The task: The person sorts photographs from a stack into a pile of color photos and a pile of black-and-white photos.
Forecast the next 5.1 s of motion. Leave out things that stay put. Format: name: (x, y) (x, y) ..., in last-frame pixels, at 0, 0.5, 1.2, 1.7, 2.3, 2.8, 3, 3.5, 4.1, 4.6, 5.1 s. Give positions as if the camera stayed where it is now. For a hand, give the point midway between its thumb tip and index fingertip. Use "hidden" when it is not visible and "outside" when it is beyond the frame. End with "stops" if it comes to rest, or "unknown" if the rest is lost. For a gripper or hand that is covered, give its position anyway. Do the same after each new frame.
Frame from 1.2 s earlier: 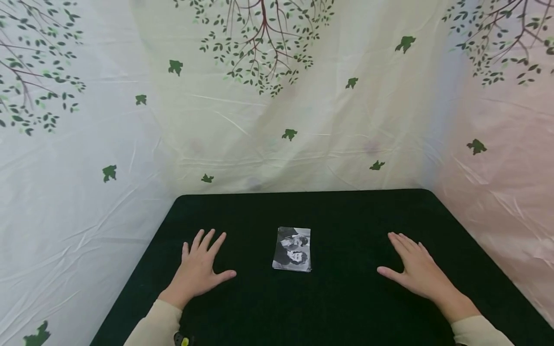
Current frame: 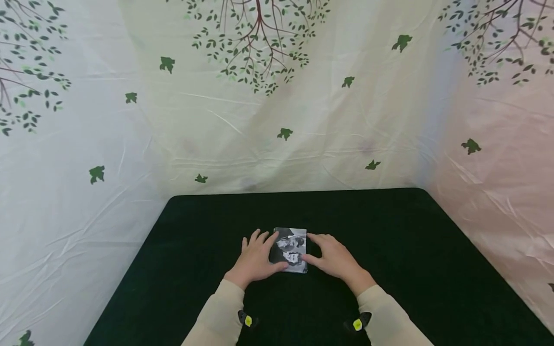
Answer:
black-and-white close-up portrait photo: (290, 250) (290, 250) (288, 251) (287, 249) (286, 249) (286, 251) (287, 251) (286, 247) (284, 245) (263, 249) (245, 247)
left hand: (283, 248) (285, 257) (284, 259) (282, 257) (274, 248) (271, 245) (271, 245) (270, 241) (269, 239) (249, 244) (232, 242)
right hand: (306, 245) (301, 251) (298, 254) (297, 253) (295, 252) (297, 249) (299, 245) (302, 238) (302, 241) (281, 245) (262, 245)

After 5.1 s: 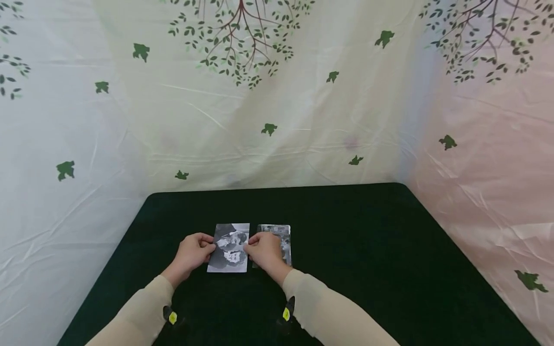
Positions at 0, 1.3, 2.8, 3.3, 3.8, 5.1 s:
black-and-white close-up portrait photo: (229, 248) (218, 252) stops
grayish black-and-white scene photo: (279, 238) (279, 238) (279, 238) (279, 238) (269, 249) (266, 248)
left hand: (215, 243) (206, 249) (219, 245) (256, 245) (260, 250) (260, 252)
right hand: (247, 245) (236, 248) (275, 230) (291, 238) (287, 247) (286, 247)

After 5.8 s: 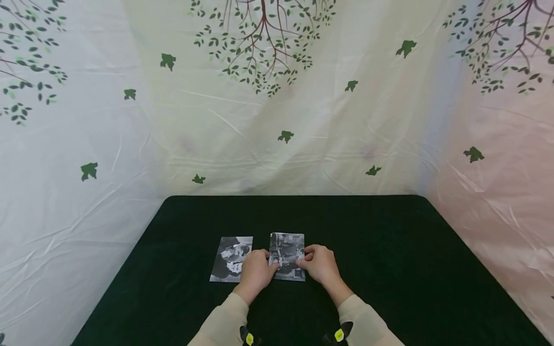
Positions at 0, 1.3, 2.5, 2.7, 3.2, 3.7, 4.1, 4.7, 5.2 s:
grayish black-and-white scene photo: (287, 257) (288, 254) (286, 248) (286, 247) (283, 249) (268, 260) (247, 260) (231, 257) (233, 258)
left hand: (276, 260) (276, 258) (270, 246) (269, 246) (268, 245) (252, 257) (230, 259) (216, 256) (218, 257)
right hand: (302, 256) (304, 250) (305, 245) (305, 244) (302, 246) (287, 259) (265, 260) (248, 257) (251, 258)

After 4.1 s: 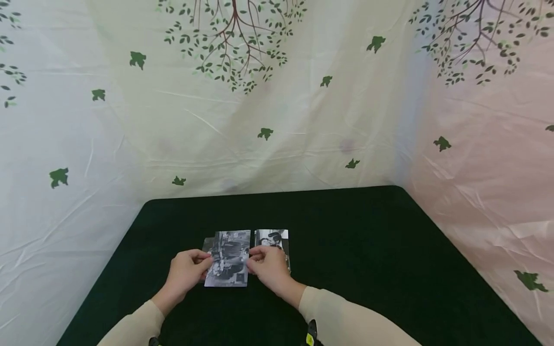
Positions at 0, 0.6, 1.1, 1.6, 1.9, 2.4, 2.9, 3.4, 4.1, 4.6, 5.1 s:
grayish black-and-white scene photo: (229, 259) (213, 256) (215, 257) (216, 258) (214, 262) stops
left hand: (213, 258) (198, 256) (200, 257) (201, 260) (198, 262) (199, 266) (200, 266) (199, 266) (199, 265) (208, 257) (247, 251)
right hand: (248, 257) (231, 255) (234, 256) (235, 256) (233, 261) (233, 262) (234, 263) (233, 262) (233, 263) (249, 248) (289, 243)

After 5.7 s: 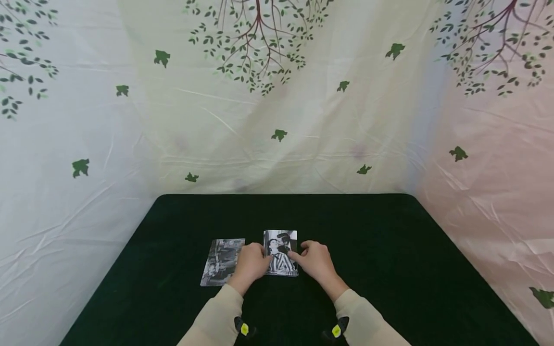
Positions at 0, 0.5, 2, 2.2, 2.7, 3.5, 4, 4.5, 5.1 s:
left hand: (270, 254) (270, 259) (271, 257) (271, 258) (271, 256) (267, 246) (267, 244) (266, 240) (251, 241)

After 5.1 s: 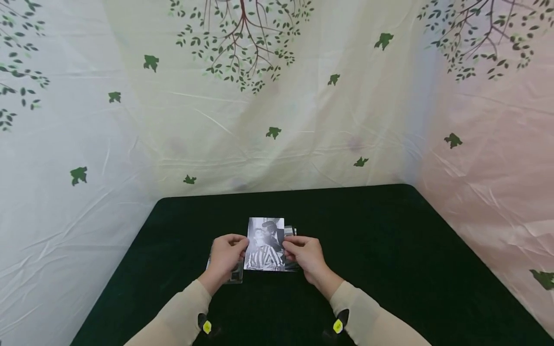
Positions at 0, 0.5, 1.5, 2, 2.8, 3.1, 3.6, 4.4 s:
black-and-white photo of couple with striped shirt: (265, 244) (245, 244) (221, 252) (223, 254) (225, 259) stops
left hand: (248, 239) (229, 241) (206, 247) (208, 249) (211, 257) stops
right hand: (285, 241) (264, 241) (239, 250) (240, 251) (243, 257) stops

